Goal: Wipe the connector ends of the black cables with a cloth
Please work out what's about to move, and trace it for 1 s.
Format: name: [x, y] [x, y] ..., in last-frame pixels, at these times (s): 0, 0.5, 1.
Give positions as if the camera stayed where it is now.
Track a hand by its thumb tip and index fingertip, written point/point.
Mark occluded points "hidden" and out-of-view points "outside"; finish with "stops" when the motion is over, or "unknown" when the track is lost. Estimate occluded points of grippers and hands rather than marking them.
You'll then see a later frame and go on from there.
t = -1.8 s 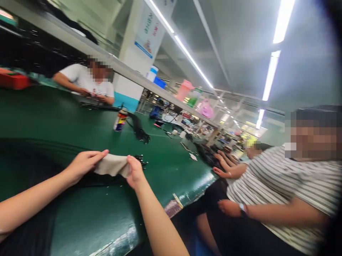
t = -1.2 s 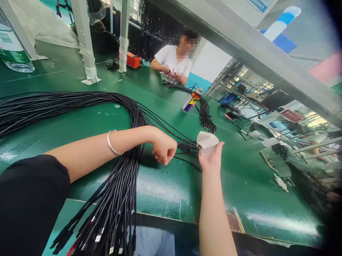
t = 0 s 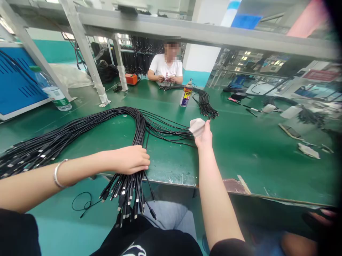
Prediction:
small off-white cloth: [197, 127] [195, 126] [188, 128]
black cable with connector: [146, 176] [154, 156] [174, 128]
left hand: [148, 168]/[142, 171] [154, 165]/[152, 169] [183, 124]/[182, 131]
right hand: [209, 119]/[202, 121] [207, 120]/[202, 122] [198, 119]/[191, 122]

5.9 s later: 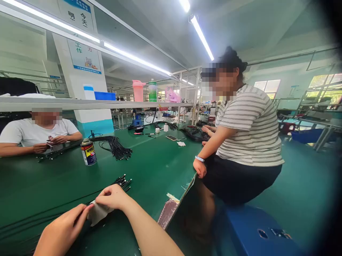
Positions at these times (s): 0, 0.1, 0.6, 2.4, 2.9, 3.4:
left hand: [89, 211]/[85, 217] [87, 211]/[82, 213] [87, 210]/[86, 210] unknown

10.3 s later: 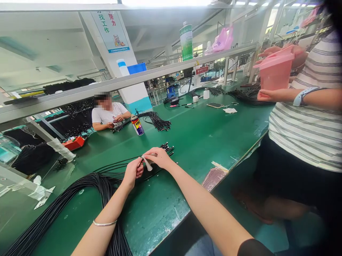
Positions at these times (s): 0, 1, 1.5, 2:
left hand: [142, 158]/[144, 164] [147, 161]/[149, 164] [148, 164]/[149, 166] [144, 164]/[144, 161]

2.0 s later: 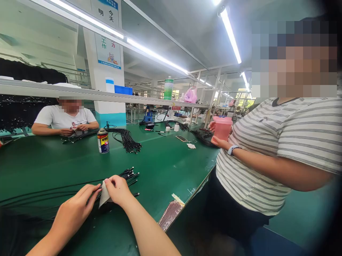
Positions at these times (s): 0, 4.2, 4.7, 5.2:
right hand: [106, 181]/[104, 184] [101, 190]/[101, 184] [100, 190]/[101, 183] [102, 182]/[104, 186]

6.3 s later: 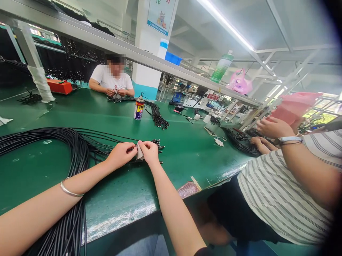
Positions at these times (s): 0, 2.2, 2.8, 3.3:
small off-white cloth: [139, 151] [147, 146] [158, 144] [156, 145]
left hand: [137, 149]/[132, 155] [136, 141]/[132, 142] [83, 206]/[93, 212] [85, 216]/[87, 216]
right hand: [139, 141]/[138, 146] [154, 136]/[151, 138] [165, 135]/[161, 138] [162, 136]/[159, 138]

